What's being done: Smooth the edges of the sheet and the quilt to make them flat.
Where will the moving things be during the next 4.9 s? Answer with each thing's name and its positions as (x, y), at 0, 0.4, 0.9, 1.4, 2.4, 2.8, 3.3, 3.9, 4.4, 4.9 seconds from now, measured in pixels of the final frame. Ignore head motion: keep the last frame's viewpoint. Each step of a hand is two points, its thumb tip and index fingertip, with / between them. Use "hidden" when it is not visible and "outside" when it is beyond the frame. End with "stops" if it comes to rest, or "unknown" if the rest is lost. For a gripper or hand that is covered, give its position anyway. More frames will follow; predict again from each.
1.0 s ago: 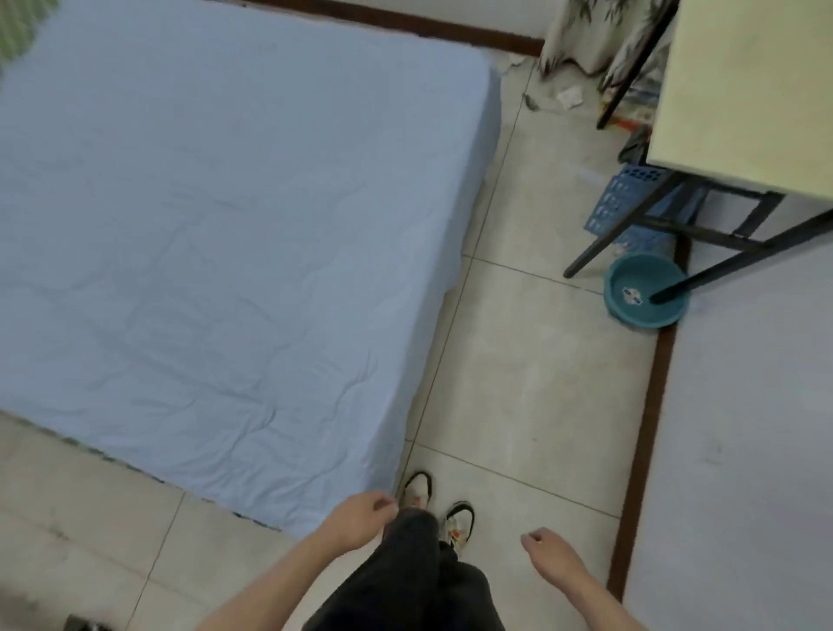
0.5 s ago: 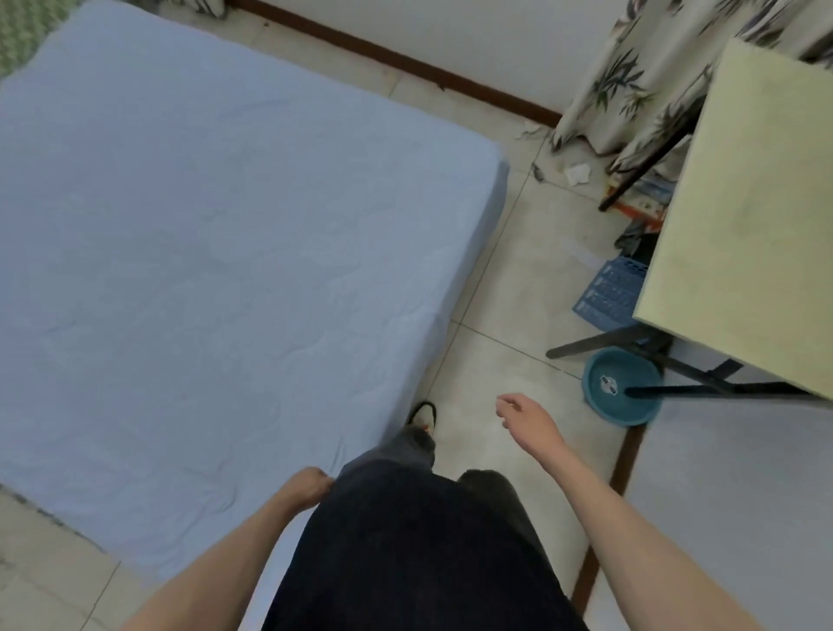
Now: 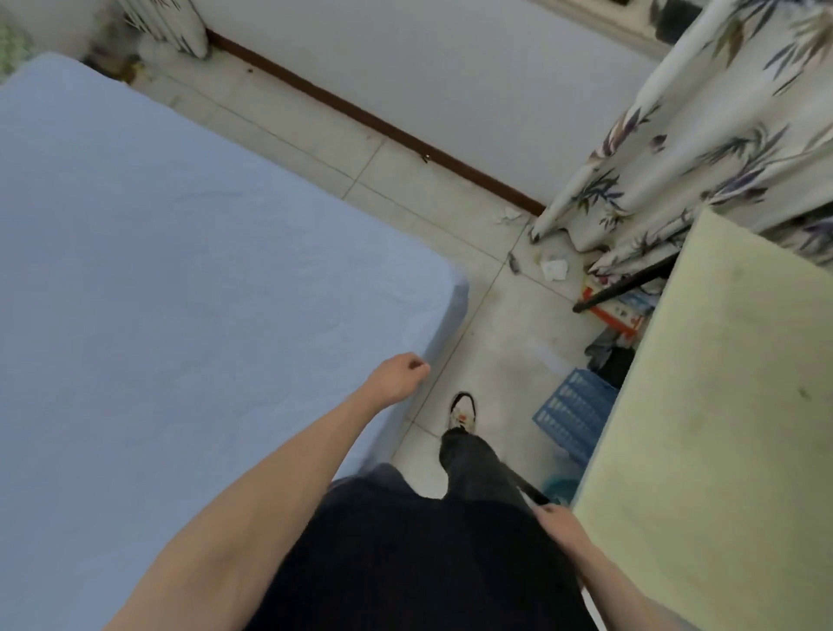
light blue quilt: (176, 312) (176, 312) (176, 312) (176, 312) (176, 312) (69, 189) (80, 181) (49, 187) outside outside
left hand: (428, 369)/(425, 377) (369, 319)/(370, 321) (381, 26)/(385, 48) (239, 59)/(251, 68) outside/(7, 25) (66, 54)/(66, 77) (63, 56)/(67, 64) (26, 51)/(28, 63) outside outside
right hand: (534, 513)/(530, 534) (504, 195)/(500, 208) (493, 68)/(503, 77) outside outside (10, 81)/(16, 78) (18, 74)/(18, 67) (10, 44)/(14, 41) outside outside

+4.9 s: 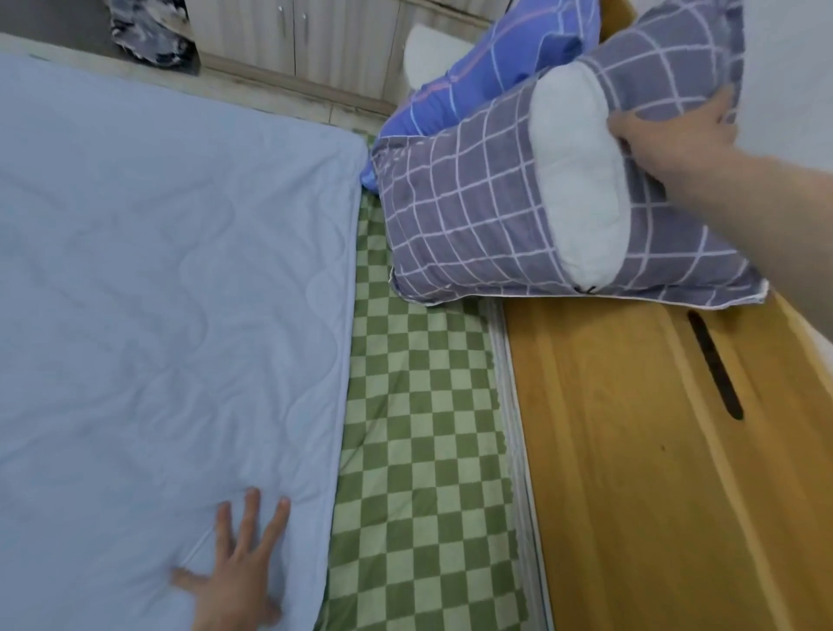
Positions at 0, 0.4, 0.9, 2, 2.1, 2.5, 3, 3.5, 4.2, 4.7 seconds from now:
gray-purple grid pillow: (566, 189) (517, 266) outside (443, 537) stops
blue plaid pillow: (492, 72) (492, 72) (492, 72) (492, 72) (492, 72) (492, 72) (482, 134) (449, 289) (448, 312) (461, 377)
left hand: (288, 598)/(280, 491) (282, 608)/(283, 492) outside (301, 509)/(283, 475) (301, 440)/(284, 408) (330, 367)/(315, 339) (330, 370)/(315, 339) (328, 367)/(315, 338) (325, 409)/(314, 377) outside
right hand: (624, 116)/(739, 88) (553, 290)/(610, 255) outside (489, 566)/(516, 524) (454, 449)/(479, 420) (444, 215)/(455, 161) (518, 143)/(519, 130) (410, 370)/(417, 368) (391, 396)/(422, 395) outside

